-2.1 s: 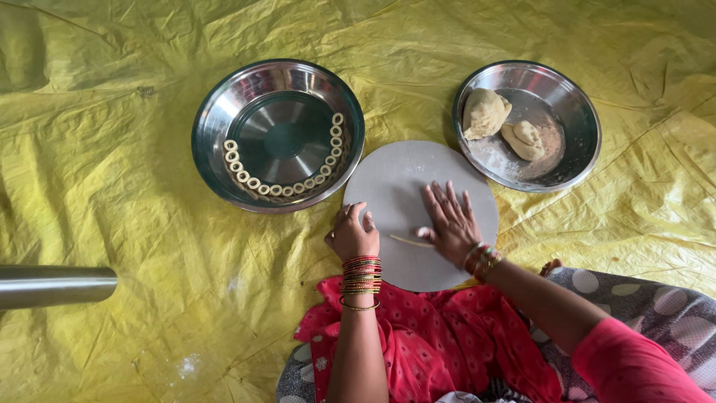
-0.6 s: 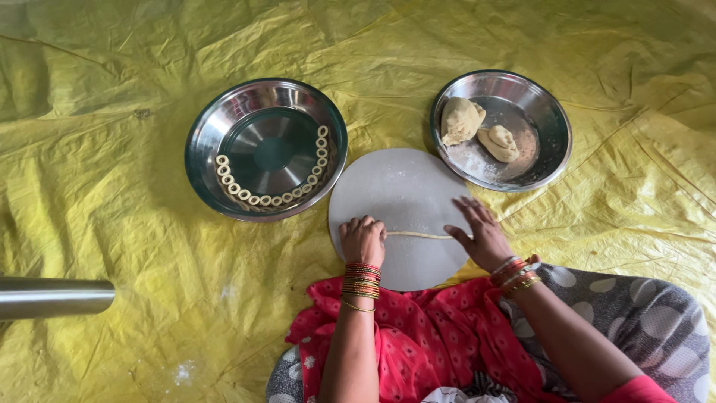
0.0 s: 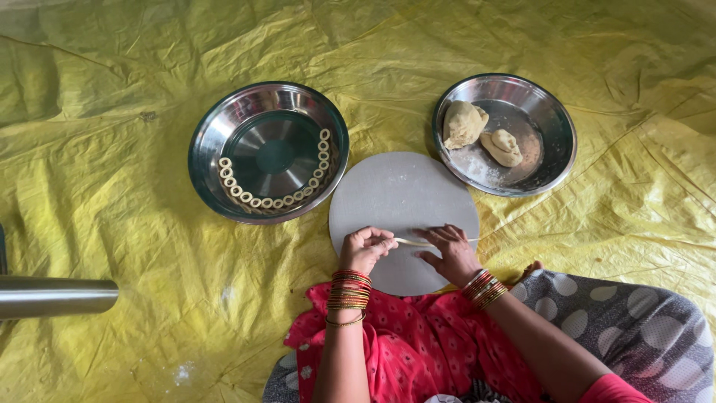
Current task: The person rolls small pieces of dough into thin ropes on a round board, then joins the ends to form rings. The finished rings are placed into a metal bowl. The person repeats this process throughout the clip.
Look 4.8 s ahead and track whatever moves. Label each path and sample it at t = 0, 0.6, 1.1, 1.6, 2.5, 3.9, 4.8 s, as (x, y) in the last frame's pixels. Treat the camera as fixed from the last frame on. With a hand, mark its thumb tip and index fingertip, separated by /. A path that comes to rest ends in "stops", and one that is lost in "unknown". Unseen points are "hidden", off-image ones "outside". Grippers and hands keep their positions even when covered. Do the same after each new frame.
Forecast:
thin dough rope: (423, 243) (415, 244) (415, 245) (421, 250) (418, 254) (416, 256) (411, 261)
left hand: (393, 238)/(393, 234) (399, 228)/(399, 219) (401, 231)/(399, 219) (410, 234)/(406, 212) (405, 234)/(416, 215) (395, 235)/(398, 202) (398, 232)/(397, 204)
right hand: (418, 256)/(417, 232) (408, 248)/(403, 239) (409, 248)/(405, 232) (413, 243)/(408, 231) (416, 240)/(410, 237) (414, 244)/(408, 236) (412, 252)/(407, 242)

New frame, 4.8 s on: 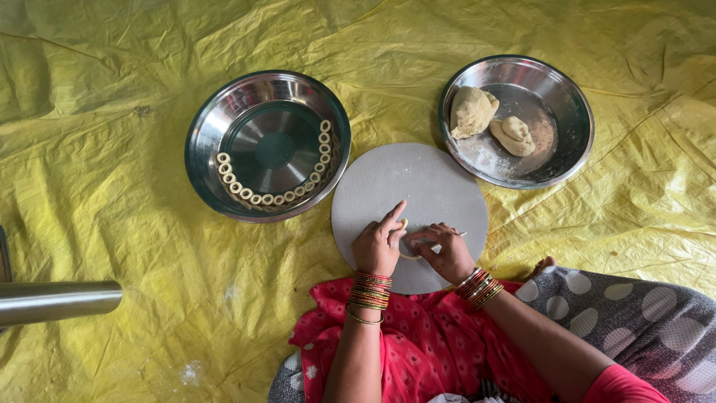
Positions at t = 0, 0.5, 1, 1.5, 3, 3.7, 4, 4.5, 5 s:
small dough ring: (403, 224) (413, 230) (413, 235) (412, 234) (249, 143) (214, 144) stops
left hand: (403, 229)/(401, 200) (406, 233)/(400, 209) (400, 232)/(403, 214) (406, 236)/(403, 216) (275, 223)/(272, 216) (278, 223)/(270, 218) (314, 207)/(305, 195) (387, 254)/(394, 241) (390, 250)/(392, 249)
right hand: (418, 249)/(412, 238) (424, 231)/(412, 226) (426, 232)/(416, 232) (425, 232)/(415, 232) (258, 136)/(260, 132) (250, 153)/(241, 151) (372, 213)/(357, 198) (436, 249)/(427, 233) (428, 255)/(422, 234)

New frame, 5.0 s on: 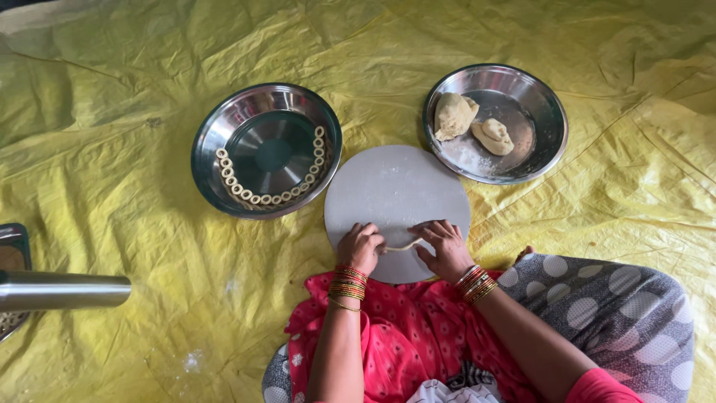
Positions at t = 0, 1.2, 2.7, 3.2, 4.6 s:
thin dough rope: (403, 247) (400, 244) hidden (411, 231) hidden
left hand: (381, 246)/(382, 246) (390, 236)/(388, 225) (386, 240)/(382, 218) (404, 246)/(392, 227) (397, 240)/(397, 229)
right hand: (416, 250)/(410, 231) (408, 248)/(401, 248) (423, 229)/(421, 223) (420, 234)/(421, 230) (417, 238)/(406, 236)

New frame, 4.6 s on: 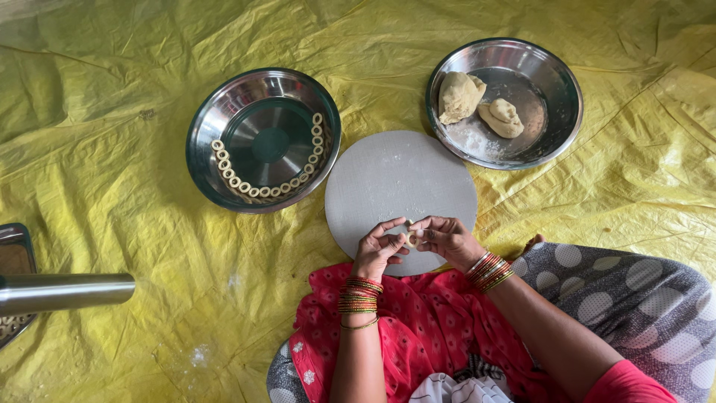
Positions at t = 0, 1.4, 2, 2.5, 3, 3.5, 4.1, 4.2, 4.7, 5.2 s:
small dough ring: (411, 238) (414, 216) (246, 133) (227, 136) (220, 131) stops
left hand: (404, 235)/(404, 222) (313, 220)/(310, 215) (286, 206)/(273, 202) (281, 208)/(274, 205) (280, 207)/(276, 204) (281, 207)/(276, 204) (281, 205)/(276, 203) (281, 206)/(276, 204) (272, 214)/(265, 208) (331, 203)/(327, 194)
right hand: (425, 232)/(414, 229) (431, 215)/(425, 209) (267, 128)/(269, 127) (243, 128)/(242, 127) (251, 132)/(231, 123) (247, 147)/(222, 137) (266, 133)/(246, 117) (266, 133)/(244, 117) (312, 176)/(297, 154) (449, 221)/(446, 197)

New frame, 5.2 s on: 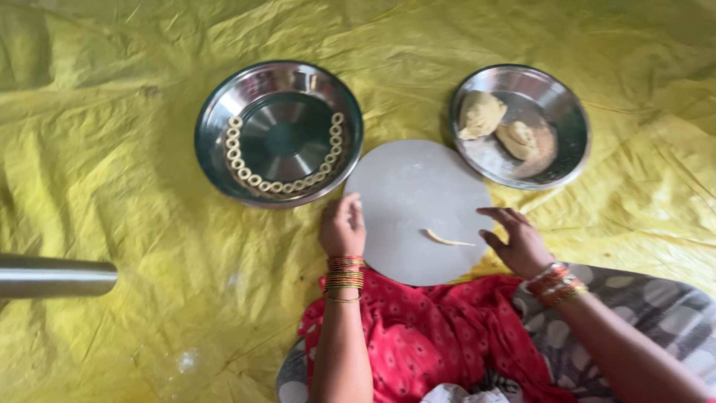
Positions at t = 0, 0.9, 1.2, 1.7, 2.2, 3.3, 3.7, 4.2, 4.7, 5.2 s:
thin dough rope: (447, 241) (449, 238) (457, 234) (442, 233) (456, 237) (445, 227) (453, 230) (449, 226) stops
small dough ring: hidden hidden hidden hidden (450, 227) (433, 228) (440, 233) stops
left hand: (358, 205)/(356, 195) (443, 249)/(445, 231) (447, 253)/(441, 234) (440, 235)/(436, 222) (448, 238)/(453, 211) (438, 230)/(423, 207) (443, 238)/(429, 214) (444, 240)/(427, 215) (448, 242)/(436, 222) (446, 240)/(434, 219)
right hand: (481, 235)/(480, 211) (463, 239)/(459, 230) (472, 227)/(466, 219) (453, 243)/(444, 241) (458, 235)/(451, 237) (453, 236)/(444, 225) (451, 239)/(445, 231) (461, 230)/(456, 216) (454, 235)/(451, 224) (451, 231)/(437, 232)

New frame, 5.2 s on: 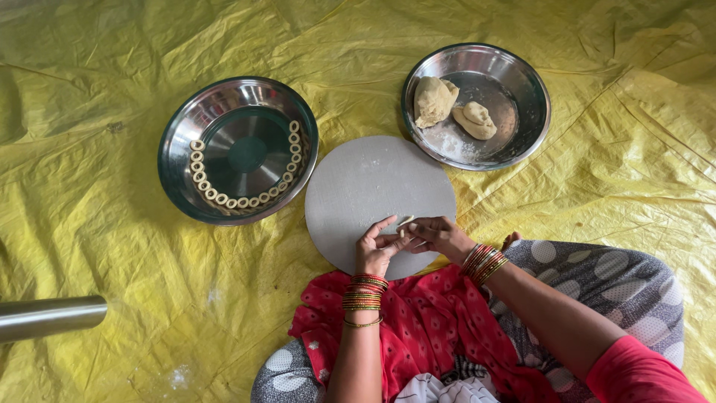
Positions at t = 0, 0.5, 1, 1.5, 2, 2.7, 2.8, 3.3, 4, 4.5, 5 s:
small dough ring: (403, 234) (407, 237) (409, 234) (406, 232) (409, 234) (370, 202) (341, 180) (285, 118) (282, 124) (280, 125) (260, 128)
left hand: (407, 238)/(396, 218) (397, 229)/(399, 221) (406, 238)/(397, 220) (397, 230)/(388, 216) (401, 233)/(390, 214) (234, 249)/(216, 248) (254, 240)/(240, 241) (252, 229)/(245, 223) (254, 229)/(247, 224) stops
right hand: (413, 227)/(403, 230) (412, 230)/(405, 233) (415, 227)/(407, 224) (414, 228)/(408, 225) (415, 229)/(406, 226) (402, 196)/(393, 195) (377, 171)/(367, 170) (312, 103)/(311, 103) (308, 112)/(308, 108) (309, 121)/(306, 111) (339, 150)/(334, 136)

